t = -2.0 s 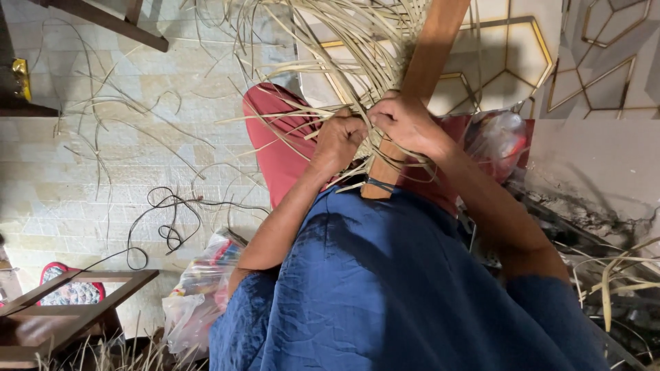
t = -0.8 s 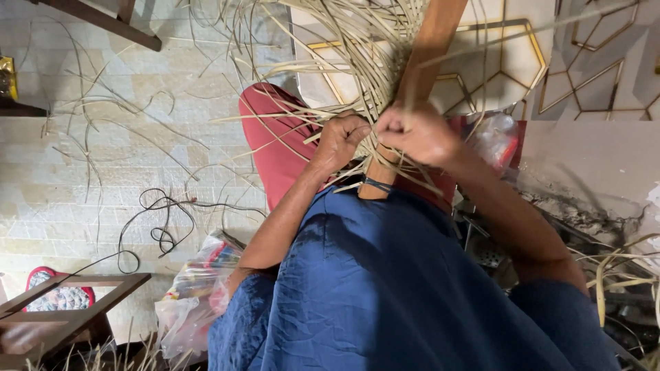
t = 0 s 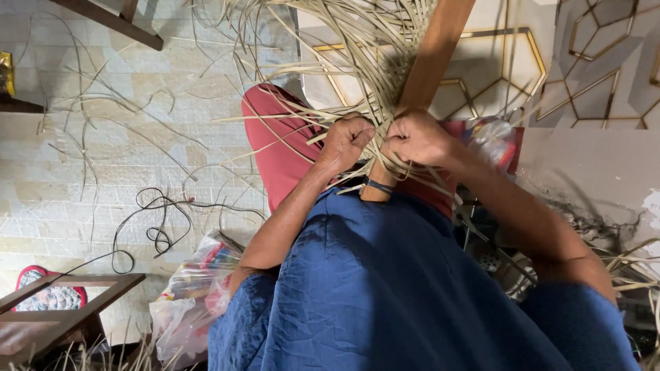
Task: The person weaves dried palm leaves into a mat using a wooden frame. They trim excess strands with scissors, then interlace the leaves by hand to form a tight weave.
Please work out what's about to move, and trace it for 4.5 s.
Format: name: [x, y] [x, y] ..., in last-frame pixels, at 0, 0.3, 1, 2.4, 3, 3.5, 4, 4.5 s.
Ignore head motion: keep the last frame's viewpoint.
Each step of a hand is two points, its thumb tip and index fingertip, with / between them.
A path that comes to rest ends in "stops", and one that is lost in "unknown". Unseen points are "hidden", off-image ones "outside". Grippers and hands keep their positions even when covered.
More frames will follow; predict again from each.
right hand: [386, 145]/[392, 150] [384, 140]/[391, 141] [385, 105]/[381, 102] [393, 125]/[387, 123] [384, 129]/[392, 127] [397, 146]/[412, 136] [398, 115]/[401, 125] [388, 98]/[392, 105]

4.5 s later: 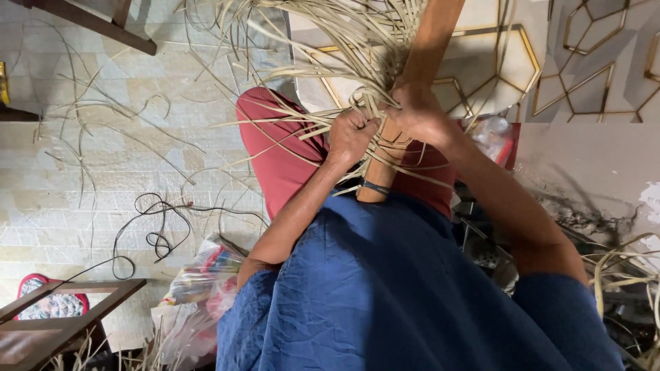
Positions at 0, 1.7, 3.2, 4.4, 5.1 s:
left hand: [378, 121]/[372, 126] [357, 78]/[363, 89] [381, 138]/[384, 131] [376, 117]/[367, 112] [361, 143]/[357, 137]
right hand: [383, 95]/[387, 103] [413, 157]/[415, 163] [386, 123]/[389, 113] [397, 112]/[394, 86] [397, 106]/[396, 87]

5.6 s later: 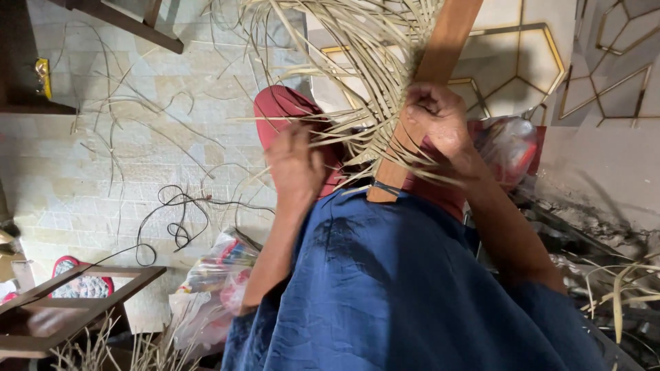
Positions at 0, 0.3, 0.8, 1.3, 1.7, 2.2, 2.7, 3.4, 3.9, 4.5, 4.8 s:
left hand: [317, 148]/[314, 132] [381, 130]/[368, 129] [374, 131]/[375, 135] [373, 134]/[381, 132] [381, 129]/[380, 131] [380, 129]/[379, 132] [384, 132]/[377, 133] [385, 125]/[375, 134] [384, 125]/[380, 131] [385, 126]/[375, 130] [386, 121]/[387, 125]
right hand: [405, 108]/[407, 91] [408, 108]/[409, 91] [392, 114]/[387, 105] [391, 131]/[395, 133] [388, 135]/[393, 130] [396, 125]/[398, 132] [394, 114]/[384, 106] [389, 132]/[392, 128] [401, 132]/[399, 133] [387, 101]/[385, 101] [394, 131]/[401, 128]

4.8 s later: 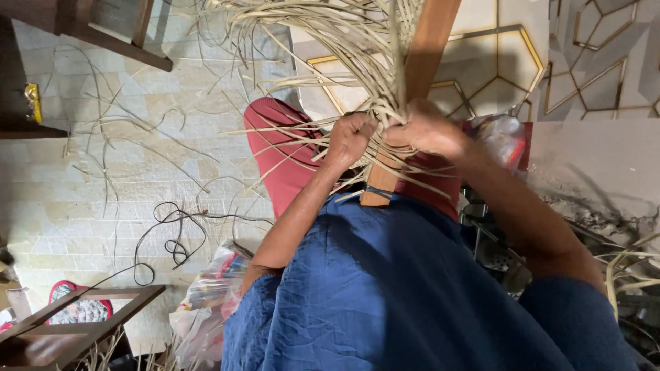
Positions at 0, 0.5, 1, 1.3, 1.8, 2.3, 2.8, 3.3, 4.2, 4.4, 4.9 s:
left hand: [375, 124]/[377, 128] [379, 130]/[376, 126] [380, 125]/[375, 130] [381, 124]/[373, 131] [382, 125]/[369, 134] [382, 123]/[382, 124] [384, 121]/[376, 128] [388, 119]/[378, 125] [368, 128]/[359, 135] [382, 130]/[366, 137] [388, 135]/[380, 135]
right hand: [383, 134]/[390, 129] [406, 130]/[404, 118] [405, 116]/[408, 114] [386, 127]/[394, 133] [384, 101]/[378, 96] [383, 124]/[392, 119] [443, 84]/[463, 79] [432, 102]/[430, 122] [384, 120]/[388, 120] [381, 124]/[386, 119] [390, 133]/[393, 134]

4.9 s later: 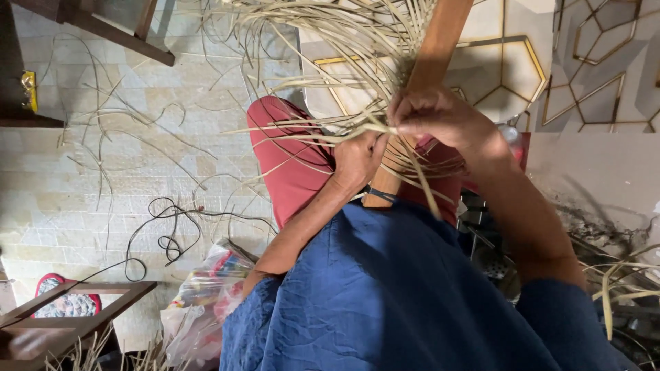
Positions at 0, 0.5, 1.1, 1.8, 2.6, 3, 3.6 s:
left hand: [391, 135]/[383, 135] [373, 142]/[372, 143] [389, 125]/[379, 113] [257, 154]/[214, 155] [384, 130]/[378, 120] [338, 70]/[339, 83] [380, 109]/[373, 108]
right hand: [395, 131]/[398, 133] [391, 116]/[387, 114] [390, 132]/[399, 130] [396, 135]/[407, 133] [399, 87]/[400, 97] [436, 65]/[433, 78] [419, 55]/[424, 49]

